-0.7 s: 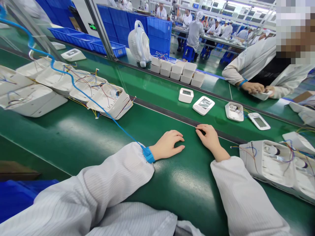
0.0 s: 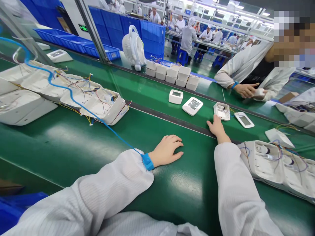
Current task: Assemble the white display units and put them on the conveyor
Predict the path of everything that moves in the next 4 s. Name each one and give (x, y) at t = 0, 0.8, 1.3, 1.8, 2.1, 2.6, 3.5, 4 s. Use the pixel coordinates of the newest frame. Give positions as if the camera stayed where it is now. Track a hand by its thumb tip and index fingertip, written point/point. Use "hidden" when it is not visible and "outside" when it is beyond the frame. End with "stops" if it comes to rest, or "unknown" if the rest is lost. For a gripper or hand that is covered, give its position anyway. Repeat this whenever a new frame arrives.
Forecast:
white open housing with wires: (222, 111) (211, 112) (182, 133) (191, 157) (188, 156) stops
white display panel with circuit board: (244, 119) (244, 119) (244, 119) (244, 119) (222, 111) (201, 110) (171, 135) (173, 139)
left hand: (183, 153)/(184, 147) (182, 146)/(183, 142) (173, 135)/(172, 124) (183, 148)/(187, 150) (184, 148)/(187, 149) (182, 146)/(185, 148) (167, 128)/(183, 131) (178, 141)/(185, 136)
right hand: (209, 120)/(213, 113) (206, 119)/(206, 121) (191, 126)/(189, 129) (207, 117)/(209, 116) (216, 115)/(218, 116) (213, 119)/(215, 113) (186, 192)/(168, 181) (178, 186)/(178, 188)

